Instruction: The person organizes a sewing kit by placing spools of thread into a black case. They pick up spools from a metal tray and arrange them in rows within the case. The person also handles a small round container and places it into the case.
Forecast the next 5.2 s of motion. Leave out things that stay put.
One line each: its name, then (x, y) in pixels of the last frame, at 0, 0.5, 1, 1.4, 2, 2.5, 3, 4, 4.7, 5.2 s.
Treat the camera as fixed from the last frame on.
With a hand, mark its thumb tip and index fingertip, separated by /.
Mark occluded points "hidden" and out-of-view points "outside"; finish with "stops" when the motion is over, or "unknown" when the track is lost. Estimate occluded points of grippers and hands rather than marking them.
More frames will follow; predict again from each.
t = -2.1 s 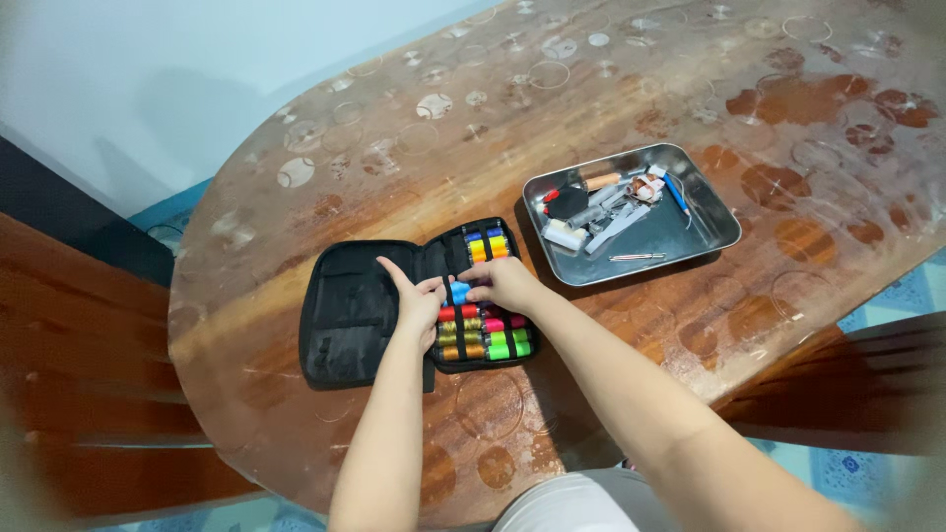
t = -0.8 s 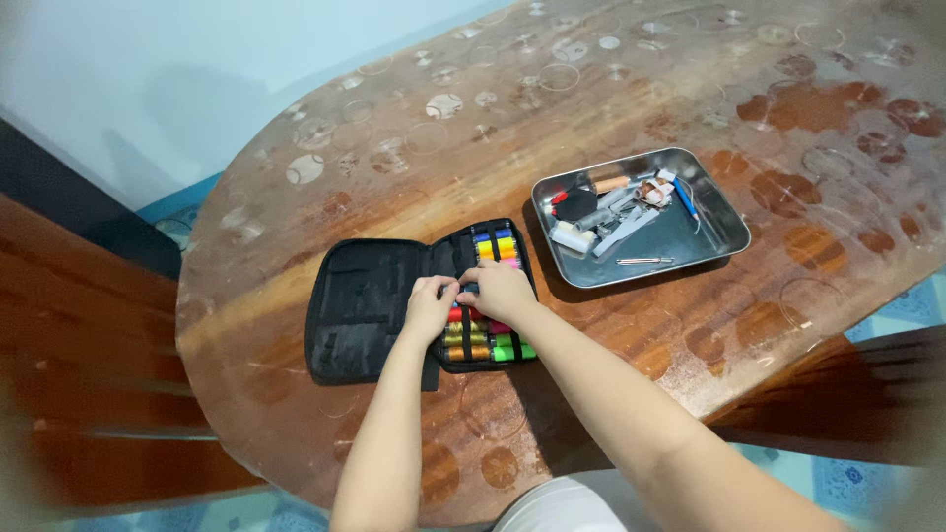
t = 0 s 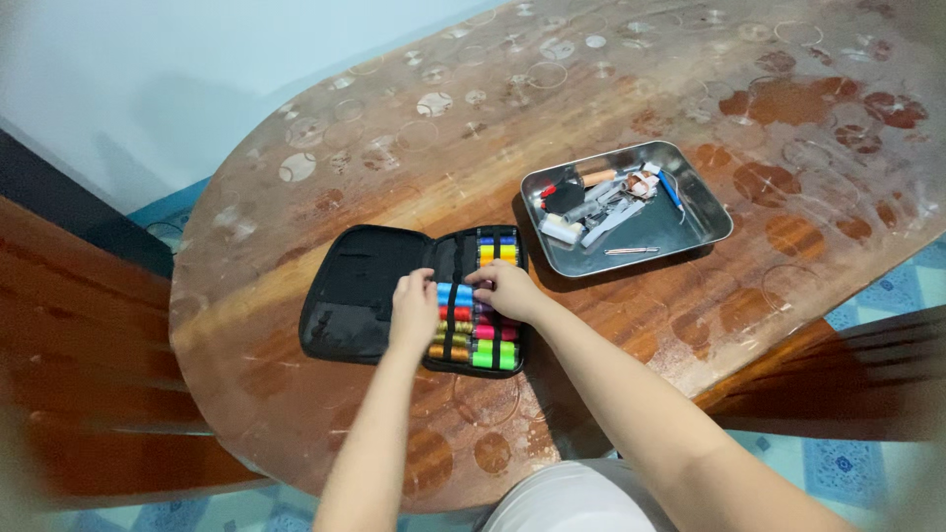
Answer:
black sewing kit case: (415, 300) (416, 298) (416, 298) (419, 303) (408, 335) (411, 309) (411, 309) (411, 309) (417, 310) (417, 296)
pair of light blue thread spools: (454, 296) (454, 296) (458, 291) (457, 297) (439, 309) stops
light gray thread spool: (579, 211) (579, 211) (579, 211) (579, 211) (579, 211) (579, 211) hidden hidden (563, 242) (533, 258)
dark gray thread spool: hidden hidden hidden hidden hidden hidden hidden hidden (566, 263) (539, 263)
left hand: (434, 283)/(429, 273) (470, 311)/(433, 295) (467, 308)/(440, 276) (466, 321)/(452, 292) (427, 372)/(429, 337) (431, 371)/(432, 332) (448, 333)/(444, 300) (439, 329)/(434, 299) (429, 340)/(429, 327) (506, 288)/(510, 288)
right hand: (476, 296)/(468, 283) (471, 300)/(466, 286) (466, 300)/(465, 286) (463, 298)/(465, 291) (592, 224)/(569, 205) (637, 178)/(652, 163) (603, 223)/(587, 199) (608, 225)/(606, 212) (558, 238)/(528, 225) (521, 279)/(508, 260)

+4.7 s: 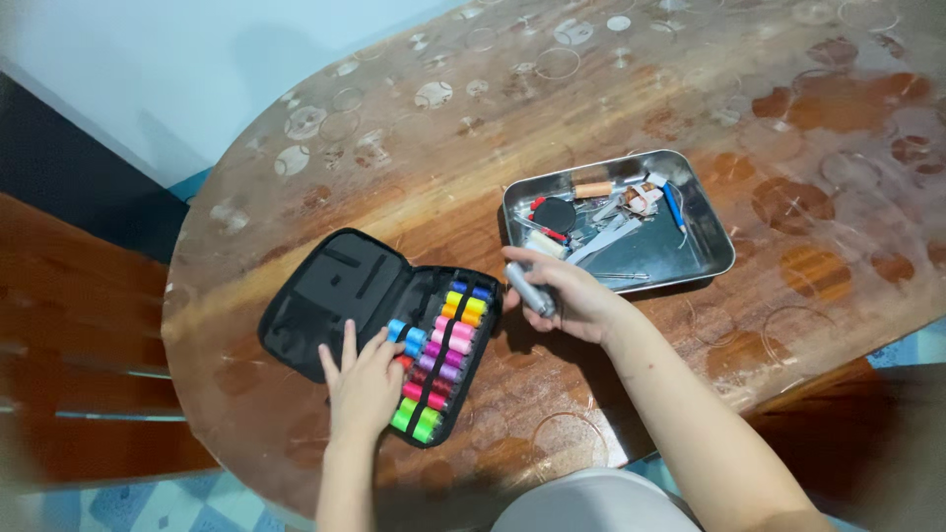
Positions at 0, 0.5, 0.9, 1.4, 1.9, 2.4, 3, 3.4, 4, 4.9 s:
light gray thread spool: (523, 287) (486, 303) (472, 292) (468, 309) (471, 305) (454, 300) (446, 312) (453, 318) (459, 322) (457, 281)
dark gray thread spool: (540, 300) (509, 298) (510, 284) (503, 293) (519, 280) (506, 299) (497, 305) (511, 294) (476, 304) (473, 268)
left hand: (393, 364)/(398, 348) (478, 317)/(485, 316) (463, 311)/(468, 312) (456, 318)/(461, 326) (464, 316)/(468, 310) (467, 307)/(480, 310) (447, 305)/(450, 301) (447, 312)/(450, 297) (461, 322)/(432, 298) (388, 304)/(375, 290)
right hand: (529, 273)/(504, 250) (481, 319)/(478, 289) (482, 302)/(482, 299) (487, 317)/(485, 300) (496, 305)/(486, 292) (484, 309)/(479, 289) (478, 325)/(470, 284) (518, 292)/(487, 270) (484, 335)/(480, 282) (474, 285)/(469, 268)

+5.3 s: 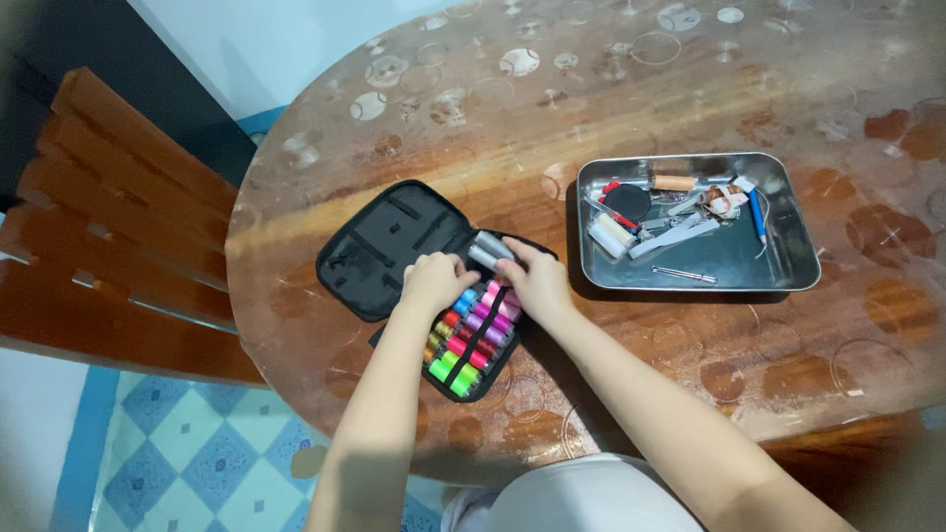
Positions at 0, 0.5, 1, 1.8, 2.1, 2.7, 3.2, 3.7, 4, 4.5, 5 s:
light gray thread spool: (485, 259) (478, 265) (472, 269) (463, 265) (466, 265) hidden hidden (462, 268) stops
dark gray thread spool: (494, 247) (484, 253) (474, 259) (462, 254) (460, 249) (455, 258) (456, 263) (475, 248) (481, 253) (480, 251) (475, 261)
left hand: (477, 279)/(462, 278) (469, 272)/(466, 280) (457, 256)/(461, 264) (450, 242)/(454, 248) (448, 245)/(441, 251) (455, 242)/(452, 248) (456, 250)/(452, 253) (462, 259)/(458, 262) (456, 247)/(451, 250) stops
right hand: (501, 262)/(507, 238) (491, 269)/(497, 243) (485, 278)/(488, 251) (470, 269)/(472, 247) (469, 261)/(470, 244) (464, 270)/(463, 251) (468, 274)/(465, 255) (480, 251)/(478, 240) (483, 255)/(486, 243) (478, 255)/(487, 244) (477, 267)/(484, 256)

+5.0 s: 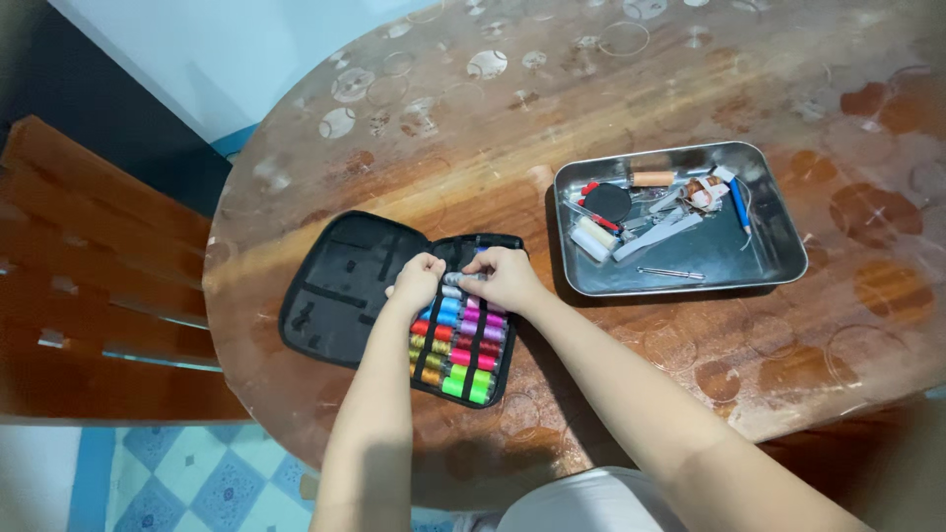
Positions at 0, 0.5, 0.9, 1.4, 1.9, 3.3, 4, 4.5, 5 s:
black sewing kit case: (405, 304) (402, 301) (402, 300) (401, 300) (400, 302) (395, 305) (399, 298) (446, 278) (445, 275)
dark gray thread spool: (460, 279) (448, 276) (445, 276) (446, 275) (446, 276) (434, 273) (441, 275) (482, 281) (480, 276)
left hand: (443, 263)/(438, 270) (430, 254)/(436, 265) (438, 257)/(442, 261) (441, 259)/(441, 264) (443, 258)/(441, 262) (450, 300)/(430, 284) (481, 383)/(404, 331) (440, 393)/(386, 315) (439, 386)/(385, 316)
right hand: (462, 285)/(468, 272) (455, 282)/(458, 273) (451, 284)/(452, 271) (451, 279)/(449, 268) (453, 283)/(452, 268) (444, 277)/(449, 269) (436, 282)/(423, 269) (476, 276)/(473, 259) (483, 287)/(471, 257)

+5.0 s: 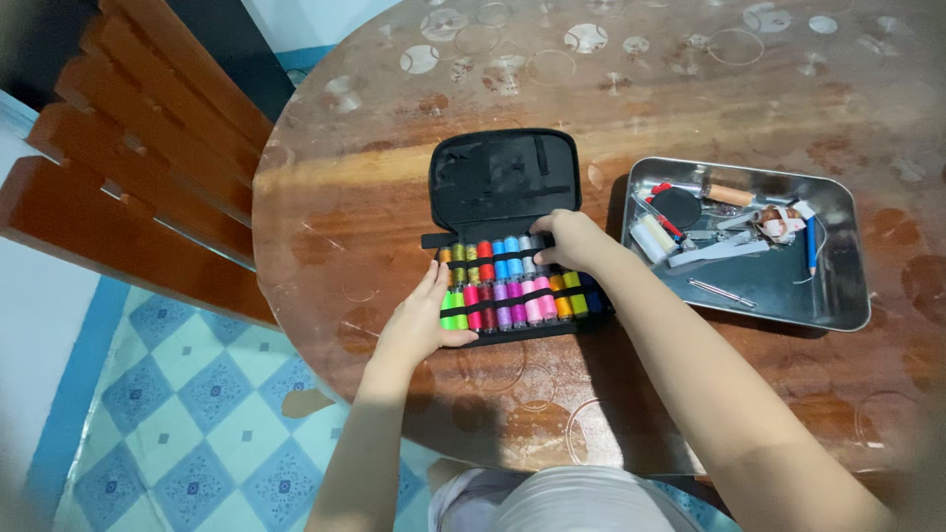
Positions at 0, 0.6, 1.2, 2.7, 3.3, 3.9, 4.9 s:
black sewing kit case: (511, 239) (520, 242) (537, 243) stops
dark gray thread spool: (540, 251) (554, 253) (569, 256) stops
cream thread spool: (658, 235) (658, 235) (658, 235) (668, 277) (609, 281) (611, 305) (591, 282)
white thread spool: (647, 244) (647, 244) (647, 244) (698, 270) (662, 297) (649, 302) (626, 312)
left hand: (476, 341)/(442, 261) (502, 339)/(441, 268) (580, 342)/(569, 295) (640, 276)/(653, 269) (597, 270)/(616, 273) (626, 305)/(638, 322) (627, 297)/(634, 308)
right hand: (539, 263)/(535, 231) (515, 275)/(517, 238) (723, 298)/(723, 283) (686, 282)/(662, 289) (653, 307)/(627, 314) (641, 313)/(644, 346) (658, 294)/(649, 283)

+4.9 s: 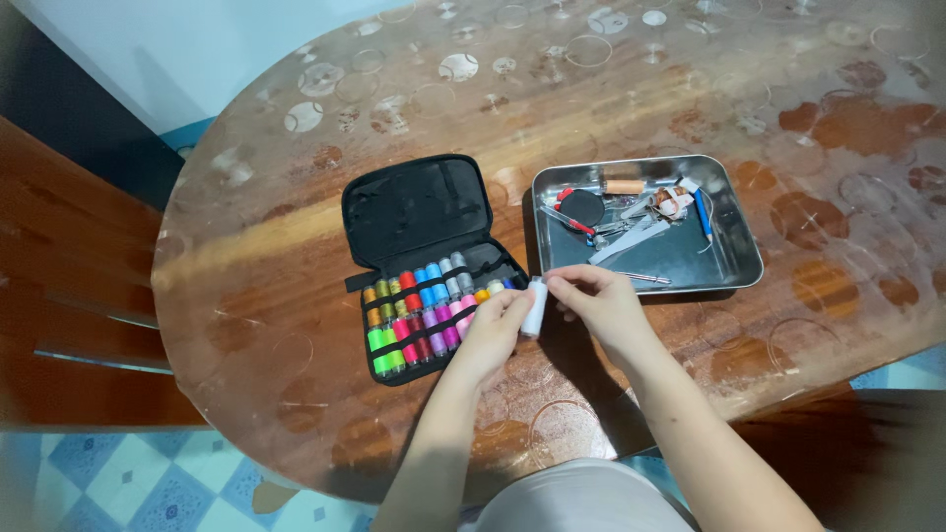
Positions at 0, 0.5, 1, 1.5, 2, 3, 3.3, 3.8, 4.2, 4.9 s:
cream thread spool: (495, 288) (495, 288) (495, 287) (495, 287) (499, 298) (513, 297) (522, 301) (500, 305) (508, 302) (497, 285)
white thread spool: (534, 307) (532, 305) (527, 290) (531, 307) (542, 318) (578, 290) (577, 292) (557, 286) (527, 285) (515, 288)
left hand: (529, 294)/(540, 302) (528, 288)/(539, 300) (512, 292)/(524, 283) (536, 317)/(529, 292) (537, 331)/(536, 286) (512, 313)/(466, 264) (524, 318)/(475, 266) (510, 312)/(481, 298) (519, 313)/(496, 308) (505, 307)/(490, 286)
right hand: (553, 284)/(545, 276) (553, 294)/(549, 282) (555, 292)/(557, 283) (544, 299)/(546, 293) (545, 305)/(534, 314) (542, 306)/(536, 298) (538, 305)/(538, 307) (545, 292)/(538, 279) (529, 291)/(507, 288) (522, 292)/(502, 286)

